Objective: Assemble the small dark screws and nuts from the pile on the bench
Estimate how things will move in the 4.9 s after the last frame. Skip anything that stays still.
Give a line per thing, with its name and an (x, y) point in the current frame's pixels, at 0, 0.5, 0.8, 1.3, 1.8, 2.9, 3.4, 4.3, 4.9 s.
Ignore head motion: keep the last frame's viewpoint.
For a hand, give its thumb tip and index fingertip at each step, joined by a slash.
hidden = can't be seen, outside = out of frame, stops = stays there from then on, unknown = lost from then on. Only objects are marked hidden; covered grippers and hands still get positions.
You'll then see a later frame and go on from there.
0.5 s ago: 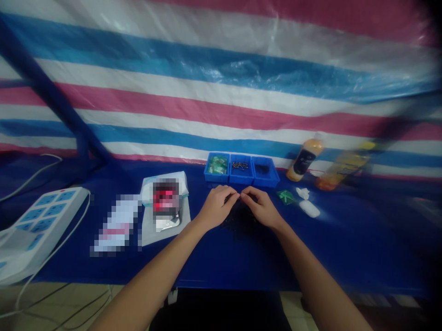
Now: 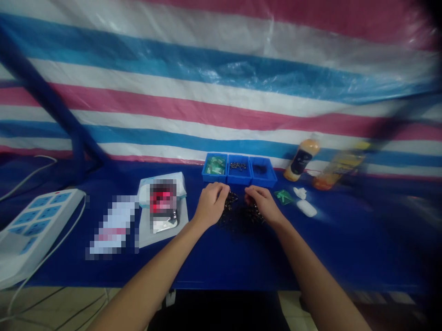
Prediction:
small dark screw: hidden hidden hidden (231, 194) (235, 194) (245, 191) hidden hidden hidden
left hand: (228, 187)/(232, 193) (227, 192)/(228, 192) (229, 196)/(230, 194) (231, 196)/(231, 194) (235, 199)/(235, 194) (232, 192)/(234, 194) (231, 193)/(233, 195) stops
right hand: (246, 188)/(248, 200) (248, 192)/(247, 191) (247, 199)/(244, 197) (246, 195)/(243, 194) (241, 195)/(235, 193) (245, 188)/(249, 203) (254, 182)/(253, 183) (252, 197)/(250, 197) (250, 192)/(245, 190)

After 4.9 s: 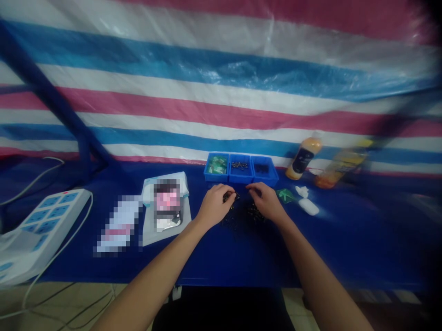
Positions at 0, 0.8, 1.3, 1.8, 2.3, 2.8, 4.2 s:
small dark nut: (247, 188) (242, 193) (239, 193) hidden hidden hidden hidden
right hand: (252, 191)/(246, 189) (242, 195)/(242, 192) (239, 194)/(239, 199) (248, 184)/(249, 177) (239, 204)/(234, 200) (239, 203)/(239, 204) (243, 193)/(242, 193)

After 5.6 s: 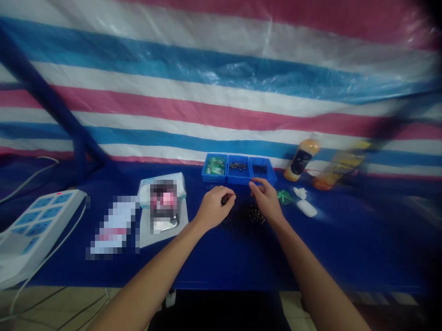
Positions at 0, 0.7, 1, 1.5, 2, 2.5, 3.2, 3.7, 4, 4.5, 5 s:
small dark screw: hidden hidden hidden hidden hidden hidden (226, 193) (234, 195) (234, 192) (244, 187) hidden
small dark nut: hidden hidden hidden hidden hidden hidden (241, 202) (237, 194) (237, 192) (244, 187) hidden
left hand: (233, 196)/(236, 197) (228, 196)/(229, 195) (230, 194)/(230, 194) (232, 194)/(233, 195) (232, 190)/(234, 193) (228, 189)/(231, 193) (224, 193)/(226, 193) (234, 195)/(234, 200) (233, 194)/(234, 197) (232, 191)/(236, 193) (229, 191)/(232, 194)
right hand: (251, 183)/(250, 181) (237, 195)/(236, 195) (238, 194)/(236, 194) (237, 196)/(233, 194) (239, 193)/(236, 193) (249, 184)/(251, 173) (243, 202)/(241, 203) (239, 197)/(237, 192) (239, 194)/(238, 193) (245, 188)/(243, 189) (251, 183)/(253, 197)

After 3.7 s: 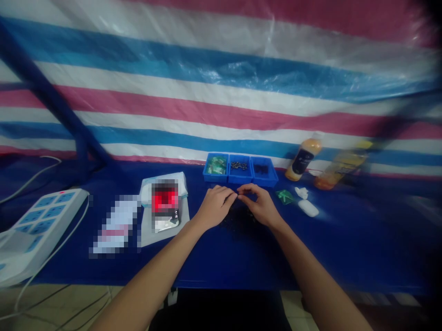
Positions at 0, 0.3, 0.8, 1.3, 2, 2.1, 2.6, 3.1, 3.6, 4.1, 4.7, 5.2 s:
small dark screw: (235, 194) (236, 192) (245, 186) hidden hidden hidden hidden hidden hidden hidden hidden hidden
small dark nut: (238, 193) (239, 192) (245, 186) hidden hidden hidden hidden hidden hidden hidden hidden hidden
right hand: (241, 196)/(239, 191) (240, 193)/(239, 192) (247, 187)/(245, 189) (252, 183)/(254, 196) (237, 203)/(238, 198) (236, 206)/(236, 201) (239, 203)/(240, 204) (242, 197)/(240, 197) (242, 196)/(239, 197) (239, 200)/(238, 201) (233, 219)/(234, 220) (234, 217)/(233, 219)

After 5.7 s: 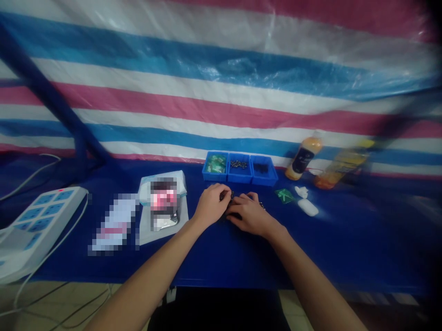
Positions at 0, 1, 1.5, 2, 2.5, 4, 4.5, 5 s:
small dark nut: hidden hidden (234, 206) (241, 194) (239, 192) hidden hidden hidden
left hand: (229, 193)/(231, 195) (229, 193)/(231, 195) (229, 193)/(231, 195) (228, 195)/(236, 192) (234, 195)/(236, 195) (231, 196)/(232, 192) (239, 198)/(240, 196) (234, 191)/(234, 188)
right hand: (230, 217)/(229, 218) (234, 214)/(234, 215) (238, 208)/(237, 209) (245, 197)/(240, 196) (242, 195)/(238, 193) (242, 197)/(240, 196) (240, 192)/(237, 190) (240, 190)/(239, 199)

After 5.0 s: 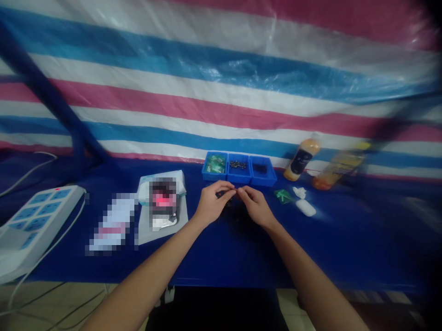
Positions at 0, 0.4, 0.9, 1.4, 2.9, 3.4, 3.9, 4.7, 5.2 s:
small dark nut: hidden hidden hidden hidden hidden hidden (238, 202) (239, 192) (240, 189)
left hand: (235, 191)/(234, 188) (232, 188)/(233, 185) (229, 188)/(231, 191) (224, 194)/(226, 193) (231, 195)/(232, 194) (231, 196)/(232, 193) (236, 199)/(237, 194) (236, 195)/(237, 198) (234, 191)/(235, 195)
right hand: (240, 190)/(239, 199) (243, 189)/(244, 193) (253, 183)/(252, 185) (245, 202)/(239, 200) (260, 179)/(260, 187) (237, 207)/(237, 205) (238, 204)/(238, 205) (239, 197)/(238, 190) (242, 191)/(241, 198)

